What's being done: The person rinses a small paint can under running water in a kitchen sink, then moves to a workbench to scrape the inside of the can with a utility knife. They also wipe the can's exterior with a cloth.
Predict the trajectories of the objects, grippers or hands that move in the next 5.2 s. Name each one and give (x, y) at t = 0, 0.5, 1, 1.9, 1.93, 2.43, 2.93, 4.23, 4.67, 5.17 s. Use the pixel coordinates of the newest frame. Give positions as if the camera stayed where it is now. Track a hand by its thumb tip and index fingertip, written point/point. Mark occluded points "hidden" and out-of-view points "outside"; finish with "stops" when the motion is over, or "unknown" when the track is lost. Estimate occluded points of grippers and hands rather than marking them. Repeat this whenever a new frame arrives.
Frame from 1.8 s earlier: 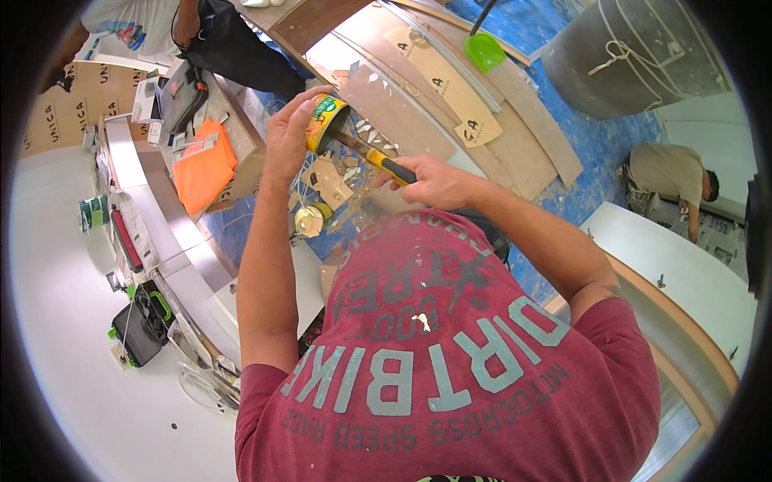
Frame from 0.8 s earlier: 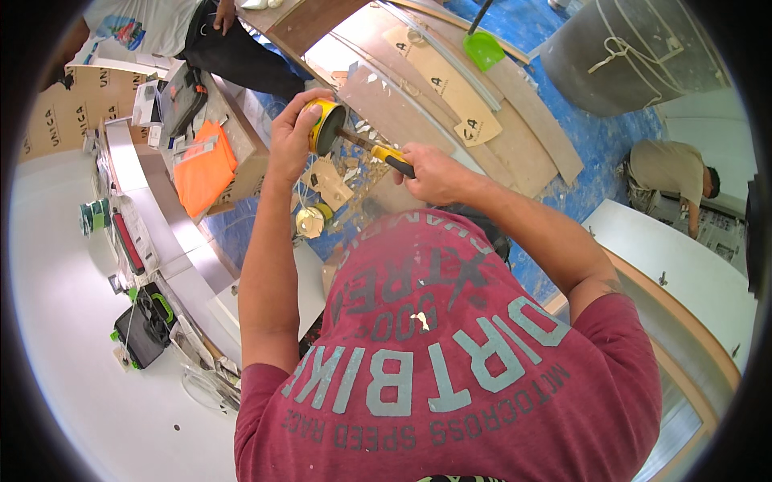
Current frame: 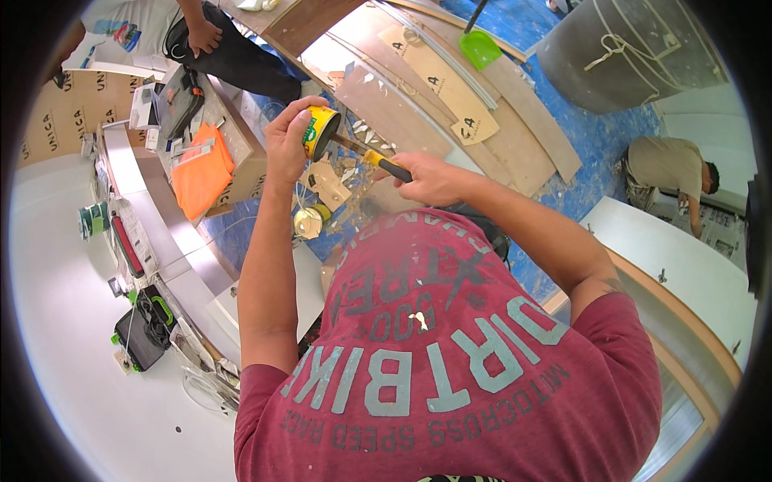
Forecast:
small yellow tin can: (321, 133) (322, 129) (328, 128) (329, 129) (329, 129) (337, 125) (384, 126) (473, 12) outside (488, 3)
yellow and black handled pliers: (373, 158) (373, 160) (381, 154) (378, 168) (378, 168) (390, 166) (422, 169) (508, 54) (514, 46) (517, 56)
left hand: (307, 111)/(324, 103) (306, 110)/(324, 101) (318, 103)/(335, 97) (315, 112)/(332, 98) (314, 112)/(332, 97) (320, 108)/(339, 93) (376, 103)/(393, 94) outside outside outside
right hand: (408, 188)/(381, 180) (402, 193)/(375, 179) (413, 183)/(391, 177) (411, 206)/(380, 188) (409, 206)/(379, 188) (425, 209)/(387, 190) (428, 197)/(438, 202) (537, 87)/(507, 77) (545, 76)/(528, 74) (552, 93)/(516, 76)

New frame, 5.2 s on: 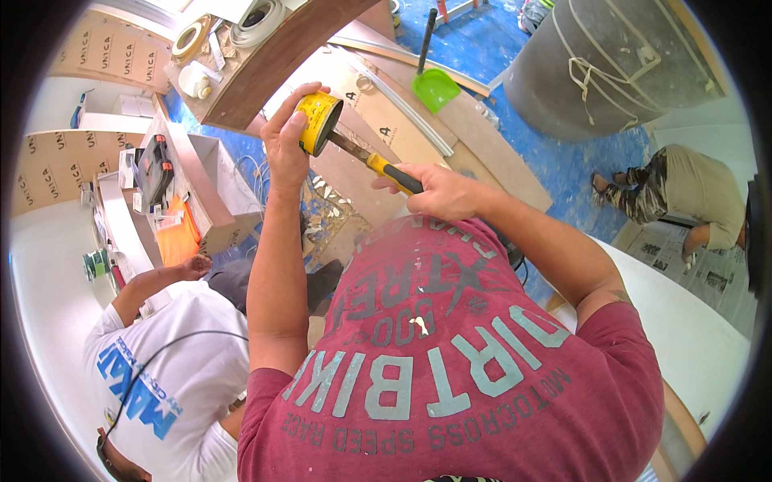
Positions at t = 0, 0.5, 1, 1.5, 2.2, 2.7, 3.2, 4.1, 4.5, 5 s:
small yellow tin can: (318, 123) (319, 139) (315, 137) (298, 146) (301, 161) (299, 160) (307, 155) (301, 162) (308, 166) (284, 175)
yellow and black handled pliers: (376, 164) (373, 181) (372, 173) (364, 178) (366, 168) (361, 176) (366, 171) (365, 185) (370, 189) (353, 196)
left hand: (299, 113)/(317, 86) (296, 130)/(314, 101) (293, 132)/(307, 102) (276, 143)/(294, 111) (279, 141)/(297, 122) (272, 145)/(290, 122) (287, 141)/(297, 120) (279, 149)/(294, 124) (284, 157)/(297, 132) (260, 170)/(271, 142)
right hand: (415, 205)/(381, 186) (419, 220)/(374, 201) (410, 209)/(396, 210) (409, 214)/(367, 201) (410, 190)/(394, 180) (402, 206)/(373, 194) (405, 196)/(389, 194) (410, 221)/(370, 210) (412, 217)/(395, 219) (404, 227)/(361, 219)

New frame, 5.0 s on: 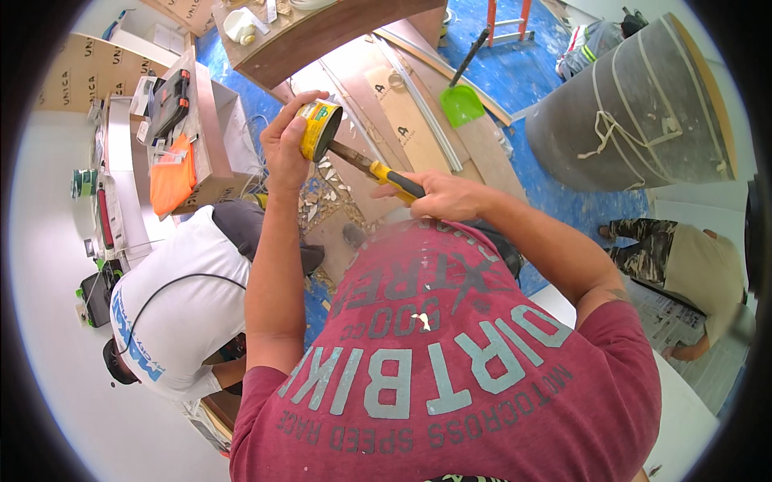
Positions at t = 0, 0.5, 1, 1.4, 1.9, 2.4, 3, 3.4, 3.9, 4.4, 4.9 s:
yellow and black handled pliers: (379, 171) (371, 169) (376, 167) (375, 158) (366, 167) (367, 165) (368, 162) (370, 158) (374, 158) (368, 167) (378, 154)
left hand: (299, 117)/(317, 95) (296, 114)/(313, 92) (305, 113)/(322, 92) (299, 105)/(316, 83) (282, 119)/(300, 92) (293, 116)/(311, 90) (289, 116)/(305, 92) (293, 113)/(309, 92) (293, 119)/(311, 95) (290, 120)/(311, 92) (304, 107)/(320, 88)
right hand: (421, 214)/(379, 196) (410, 212)/(369, 194) (412, 207)/(382, 203) (409, 190)/(389, 189) (407, 209)/(369, 190) (406, 206)/(371, 192) (402, 191)/(381, 186) (405, 188)/(378, 178) (409, 189)/(382, 183) (406, 203)/(376, 199) (411, 181)/(400, 181)

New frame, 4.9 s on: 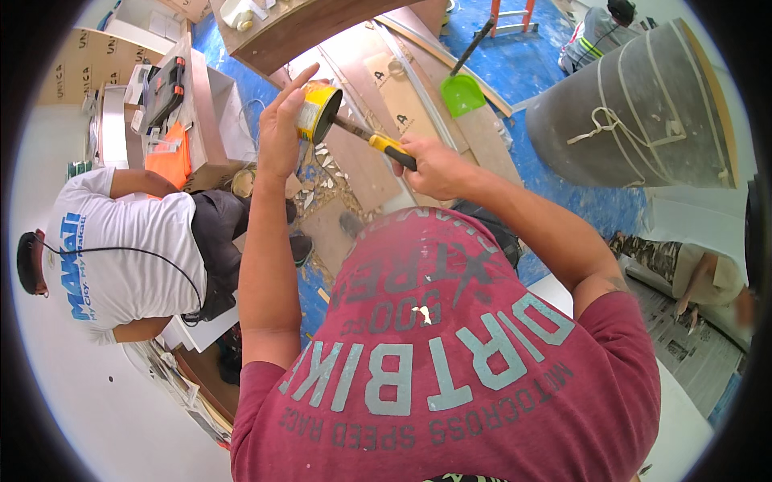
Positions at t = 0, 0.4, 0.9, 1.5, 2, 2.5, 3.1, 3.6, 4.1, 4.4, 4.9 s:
small yellow tin can: (318, 112) (318, 114) (303, 115) (313, 115) (282, 113) (272, 115) (301, 118) (315, 122) (324, 130) (325, 133) (295, 160)
yellow and black handled pliers: (378, 142) (366, 151) (369, 151) (364, 153) (352, 156) (378, 146) (380, 136) (377, 137) (381, 147) (394, 148) (349, 152)
left hand: (301, 93)/(318, 73) (301, 95)/(316, 77) (281, 100)/(301, 76) (291, 103)/(308, 76) (250, 109)/(273, 87) (245, 112)/(280, 90) (272, 99)/(299, 89) (299, 99)/(319, 93) (308, 108)/(326, 108) (307, 113)/(325, 112) (272, 148)/(291, 140)
right hand: (411, 171)/(400, 171) (406, 187)/(377, 182) (408, 188)/(375, 178) (402, 195)/(368, 183) (390, 196)/(363, 184) (409, 188)/(385, 175) (422, 171)/(392, 147) (415, 168)/(392, 151) (412, 171)/(403, 164) (412, 172)/(400, 159) (382, 168)/(362, 165)

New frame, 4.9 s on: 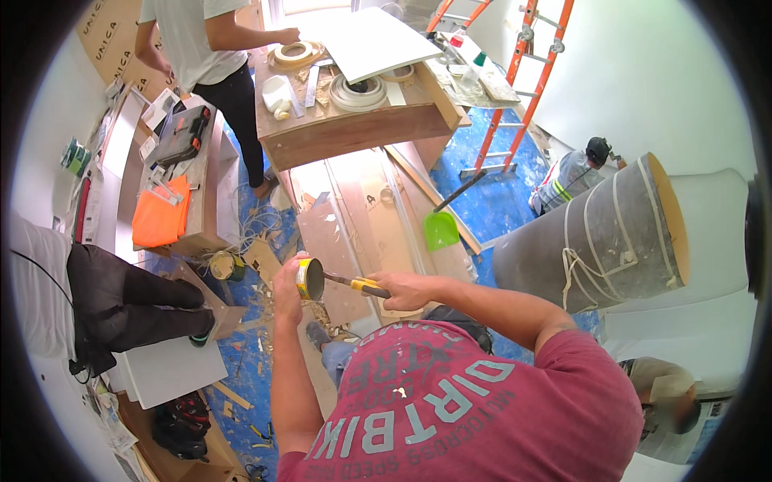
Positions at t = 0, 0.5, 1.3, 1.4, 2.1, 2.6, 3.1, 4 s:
small yellow tin can: (310, 278) (256, 308) (223, 235) (237, 218) (297, 141) (300, 131) (308, 127) hidden
yellow and black handled pliers: (359, 284) (292, 314) (317, 198) (342, 149) (448, 85) stops
white cloth rag: hidden hidden hidden hidden (436, 71) (430, 71) (460, 55) (346, 97)
left hand: (293, 261)/(309, 259) (241, 290)/(257, 291) (205, 225)/(223, 224) (220, 205)/(240, 207) (288, 125)/(303, 137) (289, 116)/(303, 127) (296, 112)/(314, 122) (326, 114)/(339, 119)
right hand: (386, 304)/(367, 296) (325, 326)/(320, 326) (331, 225)/(332, 225) (350, 177)/(356, 180) (444, 100)/(450, 98) (431, 83)/(433, 82) (467, 62)/(461, 61) (346, 123)/(349, 132)

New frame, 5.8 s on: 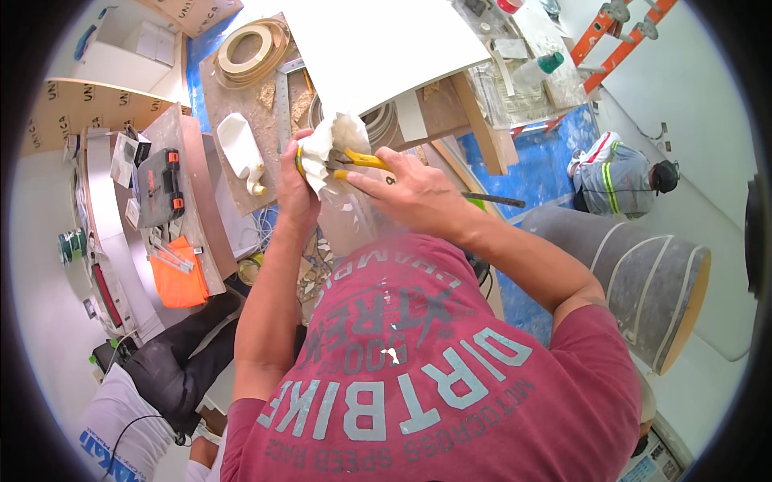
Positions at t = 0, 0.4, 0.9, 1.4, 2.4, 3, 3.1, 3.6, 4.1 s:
small yellow tin can: (302, 163) (307, 174) (242, 164) (303, 178) (269, 202) (273, 191) (274, 184) (283, 209) (247, 186)
yellow and black handled pliers: (352, 163) (341, 169) (303, 187) (356, 163) (350, 186) (309, 174) (309, 171) (337, 200) (304, 214)
white cloth rag: (329, 145) (328, 184) (256, 161) (321, 188) (259, 163) (283, 180) (283, 176) (300, 220) (256, 190)
left hand: (293, 143)/(315, 131) (291, 154)/(304, 145) (222, 153)/(242, 133) (285, 150)/(303, 145) (245, 169)/(263, 150) (249, 160)/(275, 145) (252, 159)/(271, 143) (269, 177)/(293, 167) (223, 176)/(239, 155)
right hand: (382, 198)/(355, 176) (370, 181)/(345, 168) (324, 186)/(303, 171) (369, 181)/(343, 168) (387, 205)/(360, 174) (350, 190)/(312, 178) (348, 190)/(312, 175) (364, 200)/(342, 186) (323, 195)/(295, 191)

